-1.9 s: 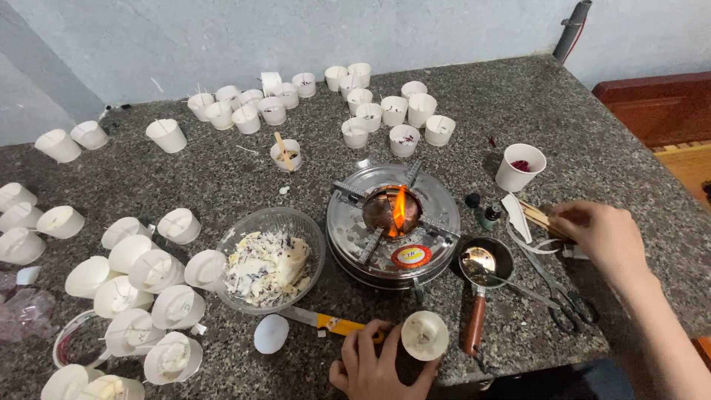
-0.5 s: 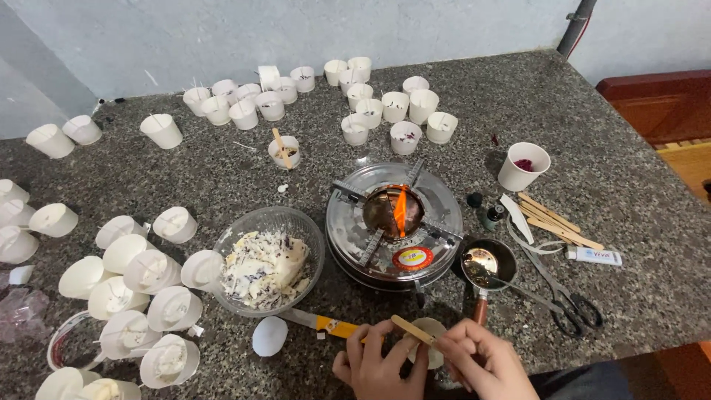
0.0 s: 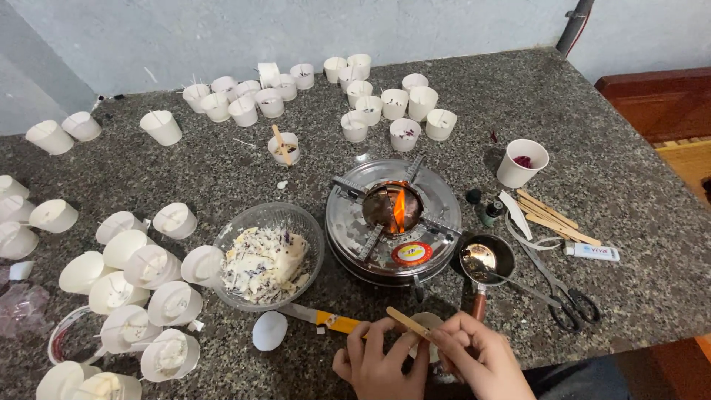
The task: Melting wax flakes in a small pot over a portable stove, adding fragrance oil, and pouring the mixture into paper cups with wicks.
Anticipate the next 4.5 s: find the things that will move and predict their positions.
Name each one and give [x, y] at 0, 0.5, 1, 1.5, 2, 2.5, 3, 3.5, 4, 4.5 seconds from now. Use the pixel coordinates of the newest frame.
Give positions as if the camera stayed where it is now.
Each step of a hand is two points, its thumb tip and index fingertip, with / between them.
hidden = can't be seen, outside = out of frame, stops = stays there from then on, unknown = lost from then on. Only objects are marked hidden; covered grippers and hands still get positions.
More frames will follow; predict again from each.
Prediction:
wooden craft stick: [417, 328] [418, 327] [422, 333] [428, 330] [425, 347] [427, 331] [425, 337] stops
small metal pot with wooden handle: [487, 260] [487, 260] [487, 260] [487, 260] [487, 260] [487, 260] [487, 260] [483, 265] [491, 270] [478, 285]
left hand: [423, 336]/[421, 338] [423, 335]/[420, 337] [440, 357]/[394, 339] [444, 352]/[398, 350] [442, 353]/[399, 349] [445, 353]/[403, 334] [434, 356]/[395, 328] [447, 374]/[388, 349] [590, 326]/[573, 276] [567, 330]/[570, 310]
right hand: [435, 332]/[437, 349] [435, 334]/[437, 346] [440, 340]/[438, 344] [442, 339]/[435, 337] [450, 352]/[440, 331] [449, 348]/[460, 342] [482, 328]/[495, 344] [488, 321]/[490, 336] [543, 375]/[547, 369] [524, 373]/[539, 381]

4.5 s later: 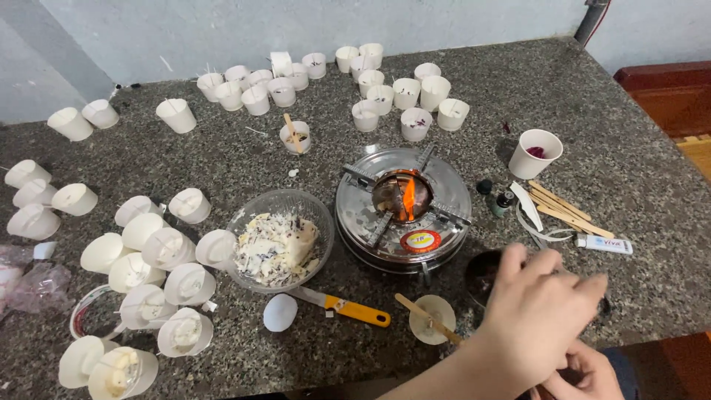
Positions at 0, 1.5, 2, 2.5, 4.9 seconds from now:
small metal pot with wooden handle: [487, 276] [468, 291] [464, 293] [463, 293] hidden
metal spoon: hidden [413, 289] [403, 296] [395, 299] [472, 269]
left hand: [576, 320]/[580, 300] [394, 295]/[393, 282] [379, 307]/[378, 289] [371, 309]/[370, 296] [461, 283]/[452, 268]
right hand: [531, 364]/[545, 371] [505, 360]/[512, 357] [499, 368]/[506, 357] [501, 369]/[506, 356] unknown

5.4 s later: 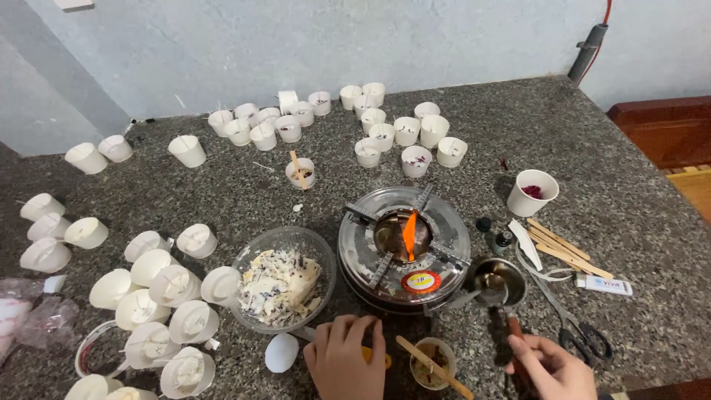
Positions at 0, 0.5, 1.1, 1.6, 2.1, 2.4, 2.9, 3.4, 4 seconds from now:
white paper cup with wick: [432, 363] [432, 363] [432, 363] [432, 363] [410, 323] stops
round portable stove: [404, 248] [402, 246] [397, 230] stops
left hand: [379, 323]/[373, 321] [389, 316]/[372, 316] [382, 295]/[372, 293] [381, 333]/[389, 324] [388, 354]/[383, 324] [421, 344]/[385, 318] [429, 343]/[385, 320] [403, 351]/[388, 340] [390, 356]/[388, 351]
right hand: [514, 335]/[507, 351] [450, 340]/[442, 317] [423, 328]/[426, 289] [410, 374]/[437, 313] [412, 358]/[433, 303] [457, 385]/[463, 337] [553, 332]/[548, 322] [530, 184]/[526, 177] [529, 195]/[518, 190]

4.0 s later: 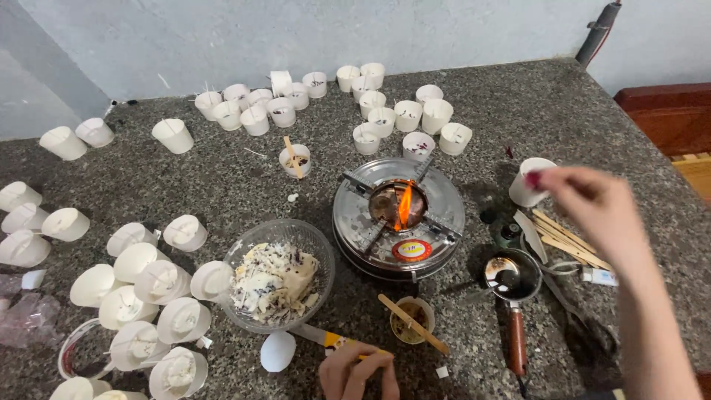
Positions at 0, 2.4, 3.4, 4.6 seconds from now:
black-handled scissors: [577, 318] [436, 358] [437, 370] [439, 370]
dark red flower petal: [533, 179] [410, 326] [412, 327] [414, 320]
left hand: [394, 358]/[392, 353] [399, 332]/[400, 322] [401, 331]/[403, 327] [409, 325]/[412, 321]
right hand: [544, 188]/[531, 182] [443, 390]/[436, 393] [419, 387]/outside [425, 378]/outside

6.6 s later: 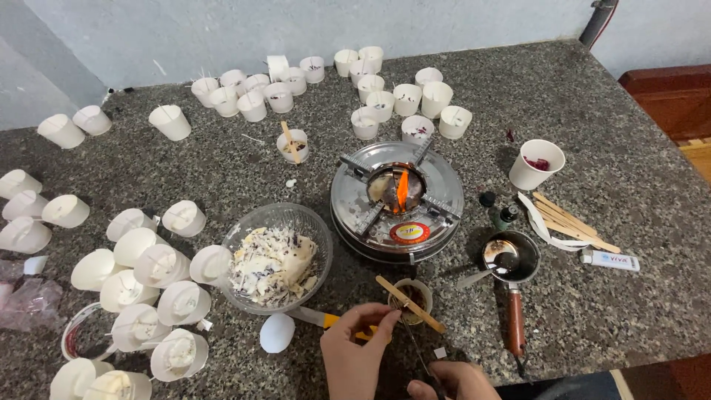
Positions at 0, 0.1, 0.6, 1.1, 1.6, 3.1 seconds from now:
white paper cup with wick: [410, 301] [410, 301] [410, 301] [410, 301] [408, 303] [258, 153]
wooden craft stick: [410, 304] [410, 304] [410, 304] [410, 304] [410, 303] [255, 146]
black-handled scissors: [425, 366] [426, 366] [428, 366] [454, 366] [628, 320] [595, 294]
left hand: [394, 313]/[395, 313] [395, 312]/[397, 315] [395, 314]/[399, 307] [392, 322]/[387, 299] [426, 320]/[392, 292] [272, 158]/[249, 149]
right hand: [406, 371]/[447, 389] [407, 373]/[446, 390] [412, 372]/[451, 390] [448, 374]/[466, 366] [585, 325]/[609, 356] [603, 326]/[613, 325]

